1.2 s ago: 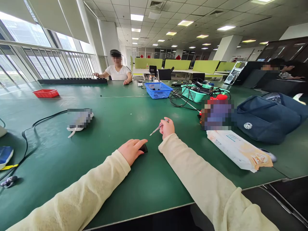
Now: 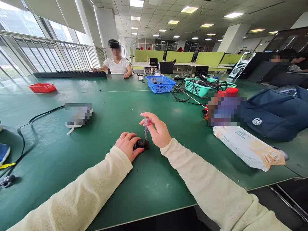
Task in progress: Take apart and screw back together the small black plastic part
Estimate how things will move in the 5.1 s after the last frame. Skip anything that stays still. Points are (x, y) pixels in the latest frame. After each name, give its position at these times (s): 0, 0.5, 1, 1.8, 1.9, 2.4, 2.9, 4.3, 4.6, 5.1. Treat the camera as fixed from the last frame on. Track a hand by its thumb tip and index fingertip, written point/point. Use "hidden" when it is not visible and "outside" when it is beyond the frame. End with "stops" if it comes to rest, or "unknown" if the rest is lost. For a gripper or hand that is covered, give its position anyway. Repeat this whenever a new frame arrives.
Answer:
clear-handled screwdriver: (146, 128) (148, 127) (148, 130) (145, 130) (141, 135) (139, 137) (138, 136) (150, 125) (154, 123) (153, 125)
right hand: (147, 122)/(141, 116) (145, 123)/(145, 116) (144, 125)/(144, 119) (143, 129)/(144, 124) (139, 135)/(139, 129) (132, 140)/(136, 134) (137, 133)/(131, 127) (150, 118)/(153, 111) (157, 112)/(161, 111) (151, 115)/(158, 113)

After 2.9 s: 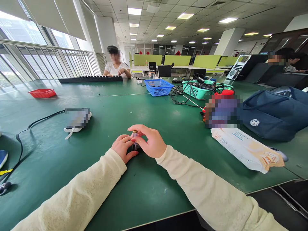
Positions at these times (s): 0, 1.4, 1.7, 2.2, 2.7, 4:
clear-handled screwdriver: (135, 140) (148, 129) (151, 127) (150, 129) (151, 129) (150, 131)
right hand: (134, 137)/(128, 132) (147, 122)/(150, 115) (153, 116)/(158, 114) (148, 119)/(156, 117) (147, 119)/(154, 116) (148, 118)/(154, 119)

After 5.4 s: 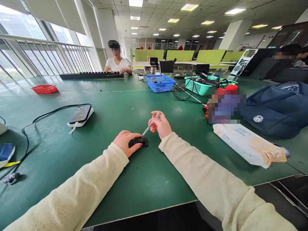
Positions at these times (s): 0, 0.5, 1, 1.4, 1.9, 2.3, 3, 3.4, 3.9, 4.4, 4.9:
clear-handled screwdriver: (150, 126) (150, 126) (153, 124) (154, 124) (154, 122) (151, 126) (152, 125) (149, 125) (153, 122) (149, 122) (146, 123)
flat black plastic cover: (135, 141) (137, 138) (136, 139) (136, 139) (137, 137) (131, 131) (134, 138) (137, 140) (137, 139) (136, 142) (137, 143)
left hand: (141, 143)/(141, 136) (140, 141)/(141, 135) (139, 141)/(140, 135) (138, 140)/(140, 136) (136, 140)/(140, 136) (131, 134)/(133, 129) (139, 143)/(139, 131) (137, 143)/(142, 134) (136, 143)/(141, 129) (138, 147)/(141, 131) (138, 147)/(143, 133)
right hand: (151, 112)/(152, 113) (151, 113)/(153, 117) (156, 111)/(157, 112) (158, 110)/(158, 112) (154, 111)/(154, 111) (149, 115)/(150, 112) (152, 116)/(152, 112) (143, 121)/(144, 113) (155, 112)/(156, 105) (151, 116)/(151, 111) (146, 121)/(145, 111)

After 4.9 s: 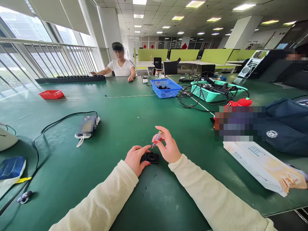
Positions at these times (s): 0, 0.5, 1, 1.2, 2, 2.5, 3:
clear-handled screwdriver: (156, 141) (161, 144) (155, 148) (157, 149) (159, 146) (174, 139) (164, 142)
flat black plastic cover: (145, 157) (144, 156) (145, 155) (146, 155) (146, 154) (145, 143) (145, 146)
left hand: (146, 161)/(150, 146) (146, 161)/(150, 146) (147, 160)/(151, 147) (147, 160)/(150, 146) (148, 159)/(152, 145) (138, 147)/(144, 138) (141, 147)/(143, 142)
right hand: (155, 139)/(155, 128) (162, 140)/(159, 130) (150, 152)/(151, 145) (153, 149)/(156, 142) (156, 145)/(155, 138) (182, 129)/(184, 124) (162, 136)/(165, 130)

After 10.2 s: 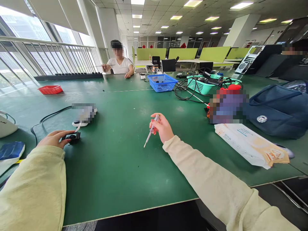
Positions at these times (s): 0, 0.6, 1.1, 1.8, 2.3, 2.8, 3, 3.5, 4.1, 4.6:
clear-handled screwdriver: (151, 132) (151, 132) (151, 131) (151, 132) (151, 131) (150, 131) (151, 131) (161, 125) (159, 124) (158, 124)
black plastic base with round socket: (74, 138) (74, 139) (74, 139) (74, 138) (74, 138) (75, 140) (74, 139) (143, 145) (147, 142) (146, 142)
flat black plastic cover: (72, 135) (72, 137) (71, 137) (71, 137) (70, 137) (70, 140) (69, 140) (139, 142) (142, 142) (141, 140)
left hand: (69, 136)/(74, 131) (68, 138)/(72, 132) (68, 136)/(71, 132) (67, 137)/(71, 131) (70, 139)/(71, 133) (74, 139)/(71, 134) (73, 135)/(70, 134) (145, 147)/(141, 140) (149, 147)/(149, 136) (146, 145)/(147, 137)
right hand: (150, 119)/(152, 118) (150, 119)/(152, 118) (150, 119)/(152, 118) (150, 120)/(152, 118) (150, 119)/(152, 118) (150, 119)/(151, 118) (150, 120)/(151, 118) (159, 109)/(165, 116) (157, 111)/(157, 123) (157, 111)/(157, 121)

